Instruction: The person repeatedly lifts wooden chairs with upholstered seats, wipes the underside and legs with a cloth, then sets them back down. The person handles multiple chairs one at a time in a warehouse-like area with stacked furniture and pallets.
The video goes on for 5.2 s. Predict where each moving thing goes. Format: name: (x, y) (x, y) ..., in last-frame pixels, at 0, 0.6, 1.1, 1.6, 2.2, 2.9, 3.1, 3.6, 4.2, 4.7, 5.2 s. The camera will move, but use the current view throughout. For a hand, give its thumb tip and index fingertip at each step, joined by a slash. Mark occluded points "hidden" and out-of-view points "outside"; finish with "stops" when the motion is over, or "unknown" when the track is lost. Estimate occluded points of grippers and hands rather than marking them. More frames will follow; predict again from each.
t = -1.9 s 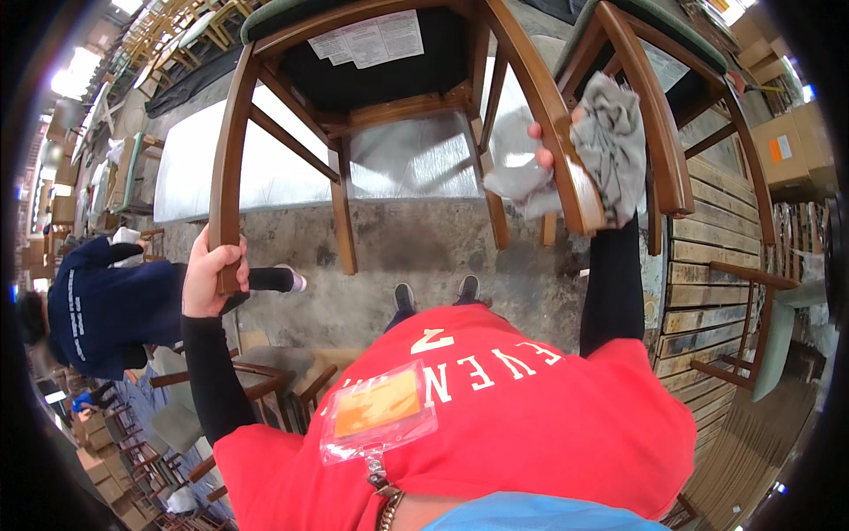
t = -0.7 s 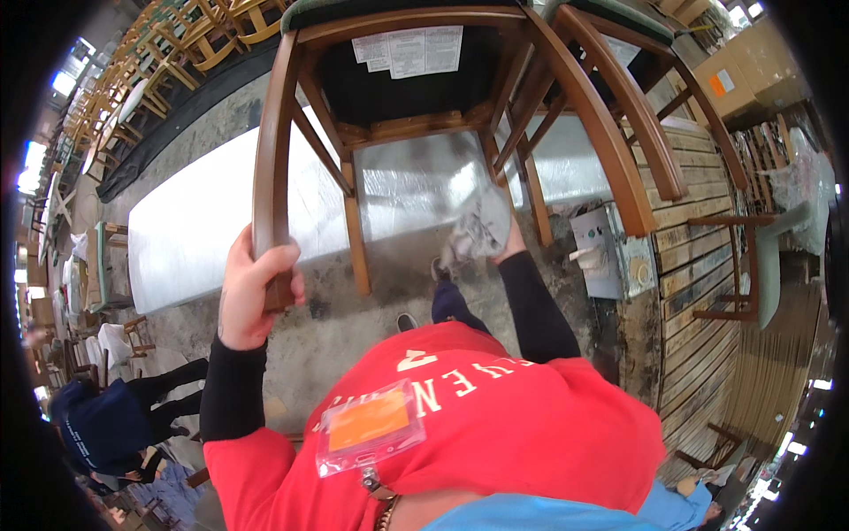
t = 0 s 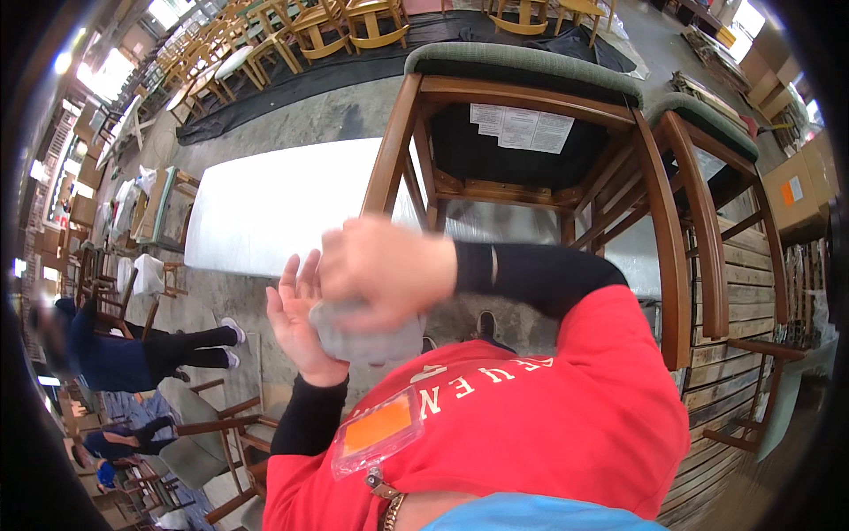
wooden chair with green upholstered seat: (511, 162) (511, 162) (511, 162) (523, 171) (523, 169) (513, 177) (528, 163) (538, 145) (521, 148) (537, 150) (530, 147)
gray wiping cloth: (365, 332) (343, 356) (361, 231) (678, 287) (653, 190) (558, 279) (636, 115) (499, 93) (483, 90) (557, 100) (557, 98)
left hand: (266, 286)/(293, 254) (199, 253)/(221, 221) (310, 266)/(321, 173) (419, 341)/(420, 308) (416, 315)/(398, 300) (414, 301)/(403, 289) (410, 279)/(417, 216) (375, 282)/(377, 203) (382, 238)/(386, 169) (383, 235)/(399, 165) (387, 236)/(397, 170)
right hand: (346, 290)/(348, 263) (314, 344)/(320, 300) (353, 221)/(392, 184) (678, 307)/(681, 260) (650, 161)/(668, 161) (585, 274)/(588, 257) (618, 128)/(653, 121) (507, 116)/(496, 101) (492, 113)/(483, 82) (573, 104)/(585, 97) (540, 107)/(555, 89)

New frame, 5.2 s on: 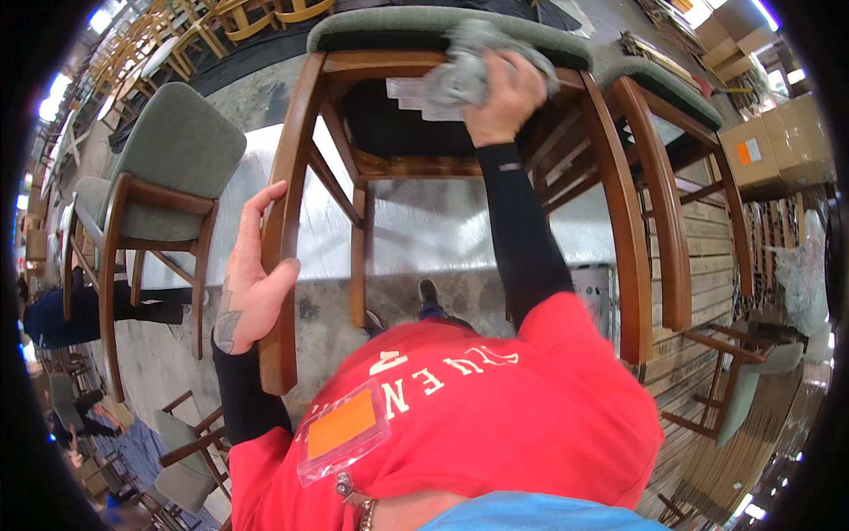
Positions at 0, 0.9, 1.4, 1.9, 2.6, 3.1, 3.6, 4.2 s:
wooden chair with green upholstered seat: (435, 135) (447, 117) (449, 119) (458, 131) (487, 129) (484, 127) (487, 122) (491, 123)
gray wiping cloth: (475, 66) (314, 169) (309, 171) (553, 217) (546, 200) (517, 232) (505, 176) (521, 160)
left hand: (281, 267)/(281, 188) (287, 270)/(273, 181) (292, 274)/(270, 181) (292, 271)/(265, 179) (296, 258)/(272, 169) stops
right hand: (453, 79)/(471, 56) (304, 189)/(322, 157) (308, 177)/(321, 153) (523, 207)/(538, 196) (550, 192)/(558, 183) (505, 230)/(518, 223) (499, 158)/(514, 160) (505, 144)/(531, 141)

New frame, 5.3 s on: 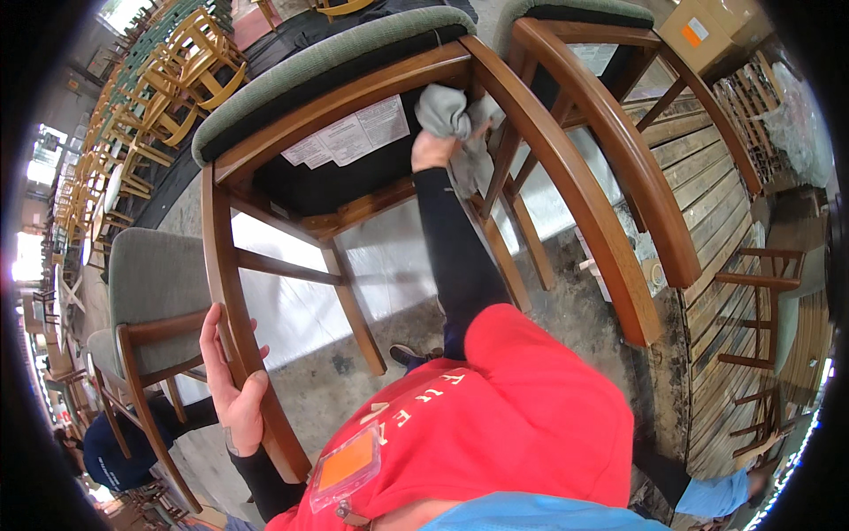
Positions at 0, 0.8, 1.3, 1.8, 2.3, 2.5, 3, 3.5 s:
wooden chair with green upholstered seat: (356, 173) (345, 187) (307, 207) (329, 179) (335, 174) (318, 193) (313, 220) (308, 208)
gray wiping cloth: (454, 117) (306, 159) (291, 158) (251, 287) (318, 236) (277, 218) (284, 214) (421, 202)
left hand: (258, 382)/(214, 303) (267, 371)/(228, 298) (271, 368)/(230, 297) (264, 380)/(206, 316) (267, 371)/(214, 311) (267, 366)/(215, 309) (261, 367)/(214, 305) (259, 368)/(214, 309)
right hand: (425, 110)/(438, 95) (286, 158)/(275, 131) (243, 176)/(227, 149) (243, 326)/(217, 321) (325, 249)/(311, 243) (278, 225)/(256, 218) (306, 239)/(287, 235) (425, 213)/(416, 205)

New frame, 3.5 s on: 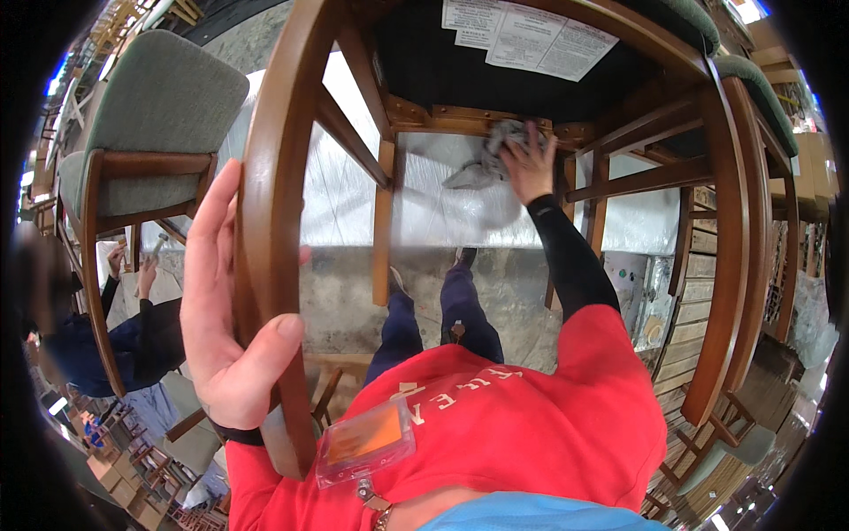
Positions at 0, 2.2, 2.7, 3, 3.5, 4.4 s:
wooden chair with green upholstered seat: (504, 85) (539, 97) (541, 98) (544, 103) (540, 92) (538, 96)
gray wiping cloth: (501, 146) (554, 138) (557, 133) (528, 131) (435, 142) (504, 158)
left hand: (293, 317)/(225, 168) (292, 325)/(229, 165) (296, 324)/(227, 163) (304, 324)/(227, 167) (306, 313)/(225, 161) (307, 317)/(239, 155)
right hand: (500, 159)/(494, 146) (531, 158)/(549, 134) (543, 138)/(574, 117) (500, 143)/(527, 117) (443, 153)/(435, 124) (462, 161)/(477, 135)

